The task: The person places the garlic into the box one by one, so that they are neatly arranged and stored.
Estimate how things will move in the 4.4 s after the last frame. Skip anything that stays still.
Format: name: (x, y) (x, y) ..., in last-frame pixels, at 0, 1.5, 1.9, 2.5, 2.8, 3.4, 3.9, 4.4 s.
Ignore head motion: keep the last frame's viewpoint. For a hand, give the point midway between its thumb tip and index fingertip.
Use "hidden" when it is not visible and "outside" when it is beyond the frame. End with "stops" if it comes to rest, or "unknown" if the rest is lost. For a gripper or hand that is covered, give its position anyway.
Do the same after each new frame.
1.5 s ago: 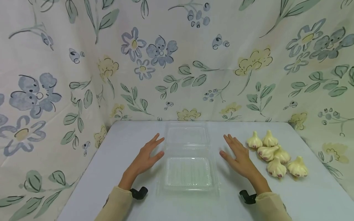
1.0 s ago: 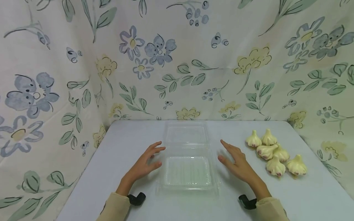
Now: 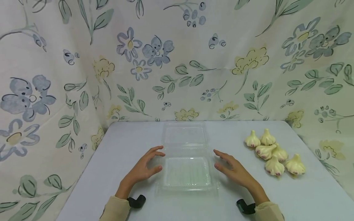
right hand: (215, 159) (215, 155) (219, 154) (240, 150) (251, 150) (271, 153) (276, 160) (274, 163)

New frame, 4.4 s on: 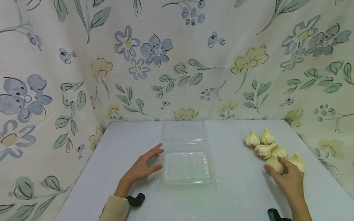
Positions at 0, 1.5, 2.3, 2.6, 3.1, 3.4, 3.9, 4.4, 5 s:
white garlic bulb: (274, 165) (271, 163) (255, 154) (245, 151) (230, 150) (224, 150) (216, 150) (208, 151) (198, 152)
right hand: (274, 163) (271, 163) (256, 153) (245, 150) (229, 150) (224, 150) (216, 150) (208, 152) (198, 153)

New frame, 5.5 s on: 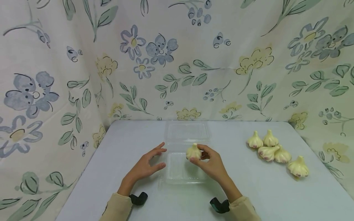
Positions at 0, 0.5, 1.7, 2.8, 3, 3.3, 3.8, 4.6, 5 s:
white garlic bulb: (194, 153) (186, 154) (176, 152) (175, 155) stops
right hand: (193, 154) (184, 154) (173, 153) (172, 156) (172, 156) (173, 156) (172, 156) (173, 156) (175, 154)

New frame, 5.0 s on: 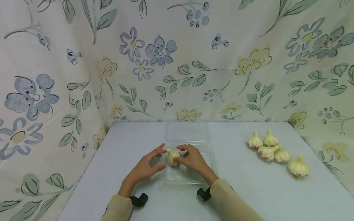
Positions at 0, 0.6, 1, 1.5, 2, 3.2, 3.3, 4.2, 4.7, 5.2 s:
right hand: (174, 155) (181, 151) (188, 149) (202, 144) (218, 144) (257, 150) (259, 150) (270, 153) stops

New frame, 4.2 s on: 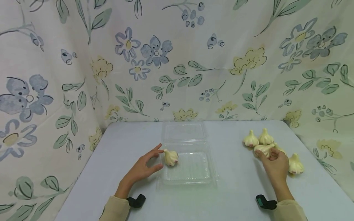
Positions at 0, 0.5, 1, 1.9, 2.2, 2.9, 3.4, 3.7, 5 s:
white garlic bulb: (263, 150) (262, 150) (261, 150) (261, 149) (261, 149) (251, 142) (240, 143) (234, 143) (205, 147)
right hand: (265, 151) (265, 149) (264, 150) (264, 149) (264, 148) (255, 144) (242, 143) (236, 143) (205, 148)

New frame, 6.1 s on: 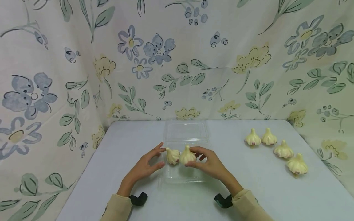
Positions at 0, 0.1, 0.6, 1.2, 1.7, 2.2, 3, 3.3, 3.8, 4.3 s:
white garlic bulb: (188, 157) (186, 158) (182, 163) (179, 167) (177, 169) (176, 170) (173, 168) stops
right hand: (186, 159) (185, 160) (181, 164) (177, 168) (175, 170) (174, 171) (173, 170) (173, 170) (173, 170) (175, 166)

